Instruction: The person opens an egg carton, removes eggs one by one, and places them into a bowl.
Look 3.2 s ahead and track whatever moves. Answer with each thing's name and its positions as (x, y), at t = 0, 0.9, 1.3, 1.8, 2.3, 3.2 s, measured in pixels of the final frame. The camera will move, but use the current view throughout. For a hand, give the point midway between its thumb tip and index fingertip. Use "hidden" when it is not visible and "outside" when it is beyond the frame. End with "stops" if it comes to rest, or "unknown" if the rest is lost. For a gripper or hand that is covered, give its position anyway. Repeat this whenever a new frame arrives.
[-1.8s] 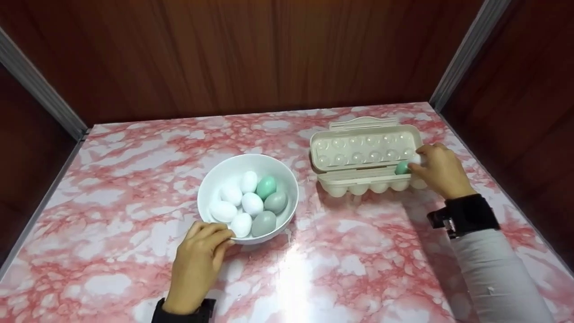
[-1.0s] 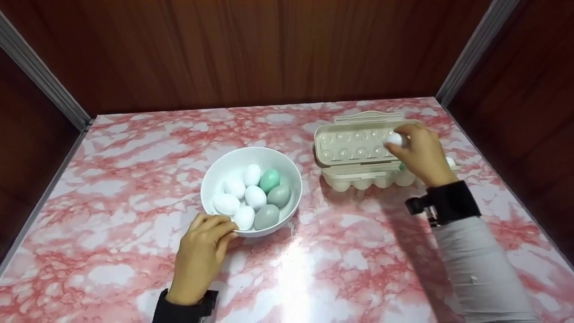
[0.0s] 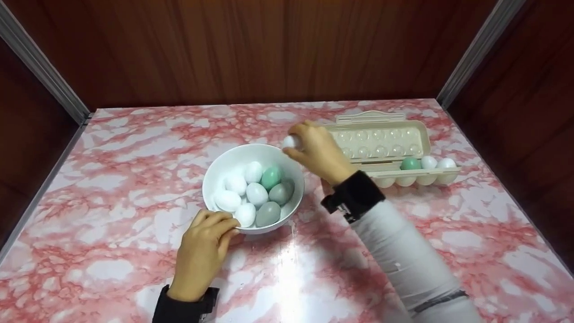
white egg: (290, 143) (239, 177) (240, 188) (240, 190) (246, 195) (246, 194)
right hand: (290, 141) (243, 178) (244, 187) (245, 191) (247, 184) (392, 116)

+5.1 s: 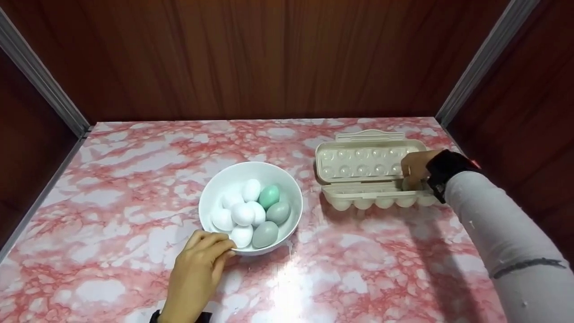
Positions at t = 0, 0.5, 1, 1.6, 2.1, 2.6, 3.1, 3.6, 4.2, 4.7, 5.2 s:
green egg: (408, 184) (407, 172) (369, 155) (288, 191) (279, 211) (277, 217) stops
left hand: (239, 246) (240, 246) (239, 245) (240, 245) (240, 245) (240, 245) (240, 245) (240, 246) (292, 235) (354, 195) (355, 203)
right hand: (410, 181) (407, 165) (370, 155) (292, 190) (283, 211) (280, 218) (278, 219) (298, 202) (374, 183) (432, 178) (461, 176)

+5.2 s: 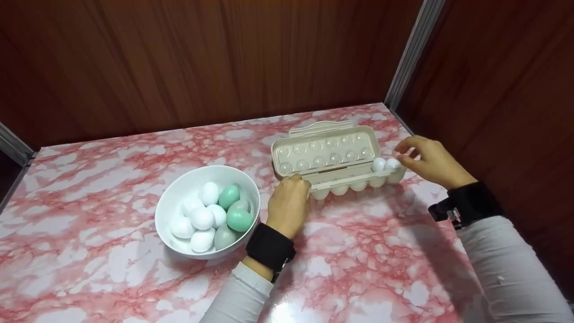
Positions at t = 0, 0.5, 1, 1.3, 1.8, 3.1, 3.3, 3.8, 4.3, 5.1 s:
white egg: (393, 164) (393, 164) (393, 186) (393, 185) (393, 186) (265, 162) (241, 169) (226, 194) (229, 192) (236, 191)
left hand: (309, 192) (312, 215) (311, 220) (311, 220) (307, 221) (306, 227) stops
right hand: (400, 153) (401, 171) (399, 183) (396, 184) (397, 183) (271, 159) (247, 170) (231, 195) (232, 193) (252, 180)

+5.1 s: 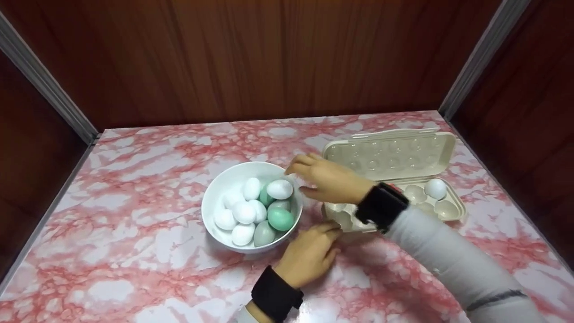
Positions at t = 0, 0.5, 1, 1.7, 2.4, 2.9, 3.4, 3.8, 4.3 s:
white egg: (436, 188) (436, 188) (436, 188) (434, 188) (432, 184) (377, 205) (356, 210) (342, 212) (309, 212)
beige plastic egg carton: (391, 179) (387, 181) (390, 182) (390, 181) (391, 181) (391, 180) (383, 178) (377, 181) (377, 181)
right hand: (298, 181) (375, 169) (436, 167) (437, 185) (434, 181) (377, 203) (356, 208) (342, 209) (322, 212)

